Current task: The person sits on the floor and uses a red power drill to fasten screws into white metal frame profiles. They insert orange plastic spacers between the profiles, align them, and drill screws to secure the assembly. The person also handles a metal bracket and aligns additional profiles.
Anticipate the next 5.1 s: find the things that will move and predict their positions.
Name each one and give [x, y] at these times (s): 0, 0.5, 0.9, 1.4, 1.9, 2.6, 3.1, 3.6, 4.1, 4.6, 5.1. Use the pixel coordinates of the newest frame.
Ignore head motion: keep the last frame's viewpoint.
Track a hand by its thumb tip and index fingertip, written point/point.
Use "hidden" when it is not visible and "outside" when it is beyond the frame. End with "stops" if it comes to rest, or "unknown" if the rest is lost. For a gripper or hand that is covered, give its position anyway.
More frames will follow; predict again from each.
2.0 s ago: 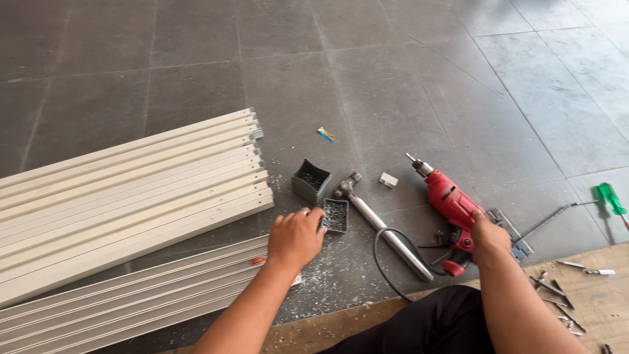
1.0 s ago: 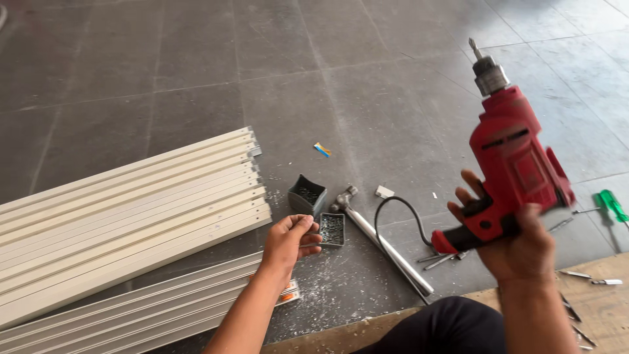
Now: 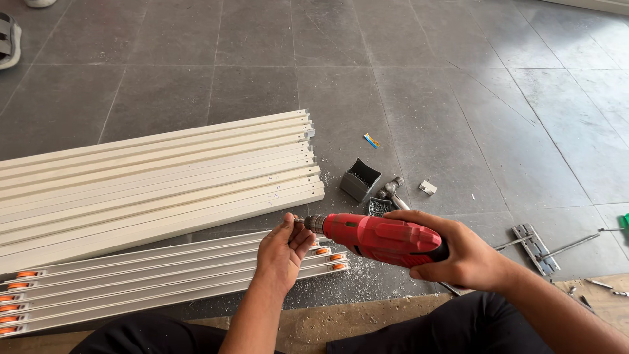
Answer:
red power drill: [383, 238] [393, 241] [377, 245] [363, 245] [355, 246] [345, 251] [342, 258] [339, 260] [398, 214] [467, 199] [469, 192]
small screw: [295, 219] [317, 244] hidden hidden hidden hidden hidden hidden hidden hidden hidden
left hand: [290, 217]/[296, 223] [320, 250]/[324, 248] [317, 277]/[331, 256] [317, 280]/[330, 256] [319, 280]/[330, 256] [312, 276]/[325, 254] [309, 273]/[325, 253] [312, 275]/[326, 256] [311, 271]/[325, 252] [373, 215]/[373, 208] [385, 209]/[377, 209]
right hand: [414, 277]/[385, 214] [423, 271]/[392, 216] [402, 274]/[364, 227] [387, 272]/[360, 227] [380, 272]/[360, 234] [356, 280]/[350, 241] [357, 285]/[348, 246] [360, 285]/[344, 248] [419, 233]/[389, 204] [498, 206]/[466, 196] [496, 199]/[465, 189]

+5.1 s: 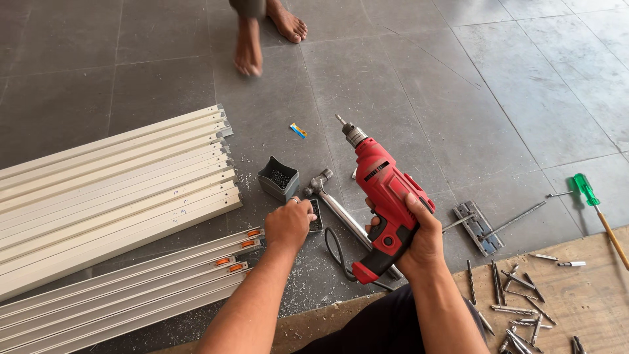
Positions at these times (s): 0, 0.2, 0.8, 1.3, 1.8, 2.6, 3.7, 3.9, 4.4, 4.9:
red power drill: [385, 190] [376, 197] [330, 244] [315, 255] [280, 264] [225, 269] [214, 280] [217, 281] [219, 278] [222, 279]
small screw: hidden [303, 202] [223, 224] [224, 240] [235, 273] hidden hidden hidden hidden hidden
left hand: [315, 211]/[308, 212] [298, 205]/[298, 202] [217, 228]/[228, 223] [217, 242]/[227, 238] [233, 278]/[241, 270] [238, 289]/[246, 266] [233, 294]/[242, 264] stops
right hand: [410, 196]/[384, 184] [400, 204]/[377, 197] [349, 256]/[338, 230] [331, 277]/[320, 235] [286, 291]/[280, 235] [230, 304]/[237, 247] [228, 312]/[228, 263] [229, 315]/[229, 263] [230, 315]/[228, 259] [237, 312]/[230, 262]

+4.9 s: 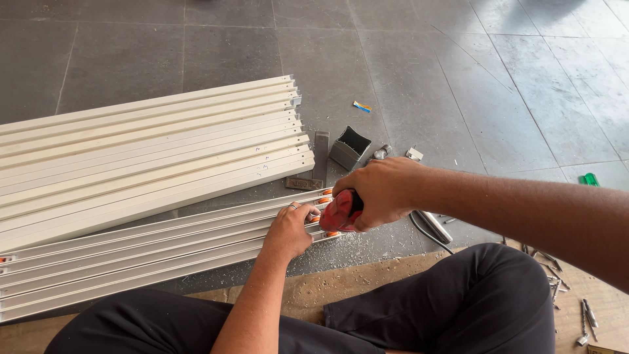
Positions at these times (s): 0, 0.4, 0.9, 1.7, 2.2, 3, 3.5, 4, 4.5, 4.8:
red power drill: [340, 211] [334, 216] [373, 180] [459, 162] [446, 163] [400, 203] [386, 210] [387, 194] [351, 193] [337, 195]
small screw: hidden hidden hidden hidden hidden [308, 181] [292, 185] [300, 208] hidden hidden
left hand: [307, 241]/[316, 214] [307, 239]/[316, 213] [309, 234]/[316, 212] [363, 184]/[366, 181] [371, 176]/[366, 176] [301, 179]/[306, 180] [286, 184]/[291, 190] [292, 216]/[305, 209] [297, 240]/[302, 201] [296, 241]/[302, 204]
right hand: [360, 236]/[341, 200] [366, 232]/[332, 206] [393, 202]/[362, 165] [482, 167]/[451, 159] [470, 167]/[441, 162] [420, 216]/[403, 190] [402, 229]/[389, 192] [397, 213]/[380, 175] [360, 216]/[345, 176] [347, 217]/[334, 178]

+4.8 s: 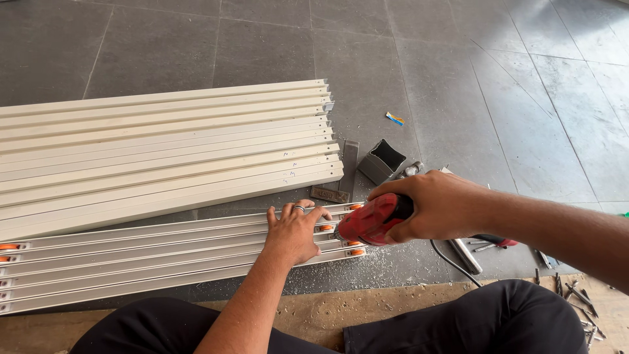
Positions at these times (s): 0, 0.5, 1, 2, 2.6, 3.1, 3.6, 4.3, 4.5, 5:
red power drill: [374, 219] [360, 218] [355, 217] [346, 229] [347, 229] [347, 228] [348, 232] [449, 196] [475, 199] [503, 180]
bunch of white metal profiles with orange rollers: [177, 256] [177, 256] [177, 256] [177, 256] [177, 256] [177, 256] [177, 256] [177, 256] [175, 253] [193, 257]
left hand: [318, 257]/[327, 218] [320, 256]/[329, 221] [319, 257]/[328, 219] [311, 252]/[321, 215] [309, 250]/[320, 214] [311, 249]/[320, 214] [312, 249]/[320, 214] [321, 256]/[315, 206] [312, 275]/[312, 199] [328, 278]/[339, 211]
right hand: [385, 246]/[369, 200] [373, 246]/[362, 205] [371, 244]/[359, 207] [371, 256]/[347, 216] [374, 255]/[349, 214] [377, 252]/[351, 214] [382, 254]/[347, 220] [477, 213]/[450, 175] [504, 209]/[476, 201] [533, 189]/[500, 174]

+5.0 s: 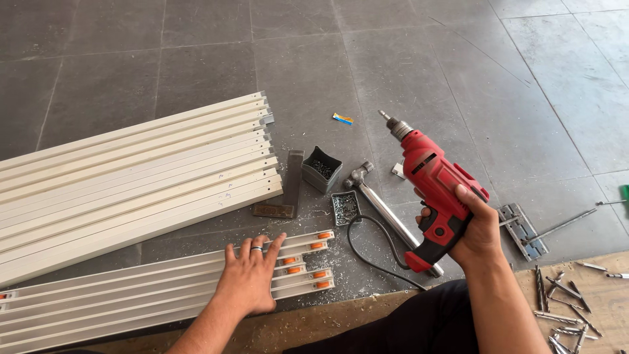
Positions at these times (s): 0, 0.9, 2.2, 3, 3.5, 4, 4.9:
red power drill: [434, 181] [426, 182] [361, 250] [314, 257] [295, 254] [274, 261] [268, 272]
small screw: hidden hidden [271, 226] [253, 279] [248, 277] hidden hidden
left hand: [267, 308]/[277, 233] [349, 200]/[344, 200] [267, 221]/[271, 231] [271, 268]/[270, 251] [274, 271]/[276, 254] [272, 272]/[274, 255] [235, 238]/[245, 227]
right hand: [461, 189]/[436, 173] [448, 189]/[428, 184] [377, 281]/[363, 228] [326, 287]/[316, 232] [304, 286]/[298, 234] [285, 292]/[289, 253] [286, 302]/[273, 257]

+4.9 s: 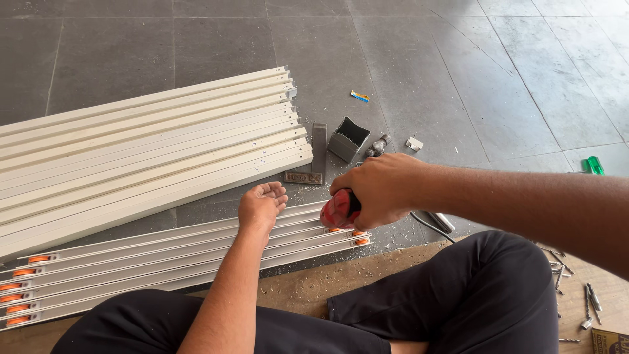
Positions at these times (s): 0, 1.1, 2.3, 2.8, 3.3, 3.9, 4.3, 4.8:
red power drill: [339, 209] [334, 212] [421, 190] [412, 183] [414, 187] [403, 177] [386, 175] [377, 173]
left hand: [273, 197]/[280, 188] [276, 201]/[280, 200] [313, 190]/[314, 188] [302, 178]/[309, 186] [321, 188]/[322, 192] [334, 223]/[333, 194] stops
right hand: [363, 230]/[338, 199] [364, 229]/[334, 201] [444, 204]/[421, 174] [434, 199]/[411, 166] [425, 205]/[406, 166] [417, 196]/[395, 162] [400, 195]/[379, 165] [392, 195]/[375, 167]

